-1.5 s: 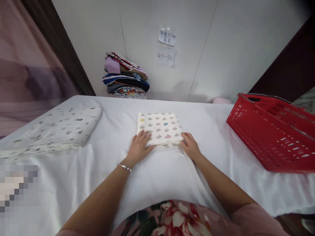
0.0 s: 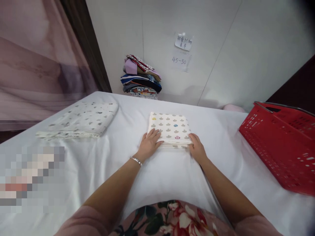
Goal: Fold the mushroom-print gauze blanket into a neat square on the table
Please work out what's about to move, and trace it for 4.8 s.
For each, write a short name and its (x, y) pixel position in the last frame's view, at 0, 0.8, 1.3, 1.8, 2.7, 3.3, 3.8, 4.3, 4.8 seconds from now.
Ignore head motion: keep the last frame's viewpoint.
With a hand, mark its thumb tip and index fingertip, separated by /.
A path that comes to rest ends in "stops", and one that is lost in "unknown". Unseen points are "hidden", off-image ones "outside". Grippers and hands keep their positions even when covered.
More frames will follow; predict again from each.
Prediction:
folded cream mushroom-print gauze blanket: (170, 129) (179, 135) (180, 134) (184, 132) (184, 131) stops
left hand: (162, 142)/(162, 134) (178, 160)/(181, 149) (158, 125)/(156, 123) (171, 141)/(168, 143) (171, 146)/(168, 143) (168, 142)/(168, 136) (174, 140)/(176, 137) (175, 145)/(176, 138) (173, 142)/(175, 139)
right hand: (193, 144)/(189, 134) (202, 130)/(201, 125) (197, 127)/(200, 125) unknown

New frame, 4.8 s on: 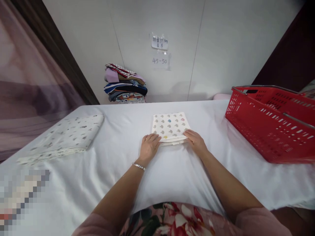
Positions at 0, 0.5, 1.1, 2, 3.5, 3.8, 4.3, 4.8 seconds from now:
folded cream mushroom-print gauze blanket: (170, 127) (170, 127) (170, 127) (171, 128) (162, 129) stops
left hand: (160, 142)/(162, 138) (160, 143)/(162, 138) (159, 143)/(161, 138) (160, 145)/(162, 137) (150, 143)/(146, 136) (146, 143)/(145, 143) (140, 127)/(137, 128) (142, 127)/(139, 132)
right hand: (188, 138)/(182, 134) (188, 137)/(182, 134) (192, 137)/(186, 131) (191, 140)/(188, 134) (163, 150)/(157, 139) (166, 148)/(158, 139) (168, 147)/(159, 139) (168, 146)/(159, 140)

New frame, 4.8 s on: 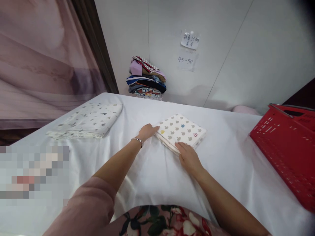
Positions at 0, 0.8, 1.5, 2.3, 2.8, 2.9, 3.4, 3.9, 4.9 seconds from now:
folded cream mushroom-print gauze blanket: (180, 132) (180, 132) (180, 132) (176, 134) (172, 134) (172, 133) (172, 133) (174, 134) (175, 134)
left hand: (158, 126)/(154, 130) (156, 128)/(153, 125) (171, 144)/(171, 134) (162, 144)/(168, 141) (149, 149)/(158, 138) (149, 151)/(158, 139) (158, 149)/(159, 140) (160, 150)/(162, 143) (159, 147)/(162, 144)
right hand: (182, 154)/(174, 144) (182, 154)/(173, 147) (179, 153)/(174, 146) (197, 142)/(193, 143) (194, 147)/(193, 137) (195, 147)/(193, 137) (196, 146)/(193, 136) (200, 145)/(196, 137) (200, 145)/(196, 136)

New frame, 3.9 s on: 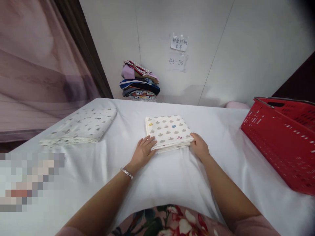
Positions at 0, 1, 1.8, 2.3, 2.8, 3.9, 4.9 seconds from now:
left hand: (156, 149)/(157, 142) (154, 146)/(157, 143) (153, 148)/(158, 147) (159, 149)/(159, 144) (164, 144)/(165, 143) (163, 145)/(166, 143) (157, 149)/(162, 147)
right hand: (194, 142)/(190, 134) (194, 141)/(190, 133) (194, 141)/(190, 133) (194, 141)/(190, 133) (182, 143)/(177, 140) (179, 145)/(176, 142) (179, 144)/(175, 144)

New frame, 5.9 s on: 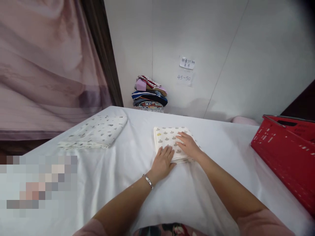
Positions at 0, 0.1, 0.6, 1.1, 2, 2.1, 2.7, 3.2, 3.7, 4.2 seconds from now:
left hand: (176, 163)/(176, 151) (176, 164)/(175, 151) (161, 139)/(160, 135) (159, 134)/(157, 136) (157, 129)/(155, 133) (157, 128)/(154, 133) (157, 132)/(155, 138) (160, 143)/(157, 145) (160, 142)/(154, 141) (159, 142)/(156, 141)
right hand: (178, 143)/(176, 138) (178, 142)/(177, 137) (179, 143)/(179, 138) (179, 144)/(179, 139) (179, 144)/(178, 139) (179, 144)/(178, 139) (179, 144)/(179, 139) (179, 144)/(178, 139) (179, 144)/(178, 139) (174, 135)/(174, 128)

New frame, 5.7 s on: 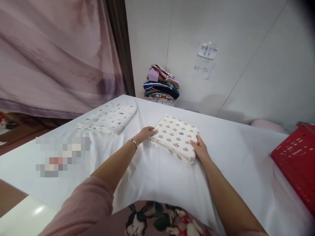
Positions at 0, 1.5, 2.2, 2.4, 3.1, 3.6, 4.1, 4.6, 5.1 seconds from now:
left hand: (158, 132)/(155, 130) (158, 136)/(161, 134) (156, 141)/(160, 137) (157, 140)/(160, 136) (158, 137)/(160, 136) (158, 141)/(162, 136) (157, 135)/(162, 134) (157, 136)/(160, 136) (155, 137)/(159, 137)
right hand: (191, 141)/(197, 135) (182, 150)/(178, 150) (180, 152)/(177, 152) (181, 151)/(178, 151) (182, 151)/(179, 150) (184, 150)/(180, 149) (183, 151)/(180, 150) (181, 151)/(178, 151) (181, 152)/(177, 151)

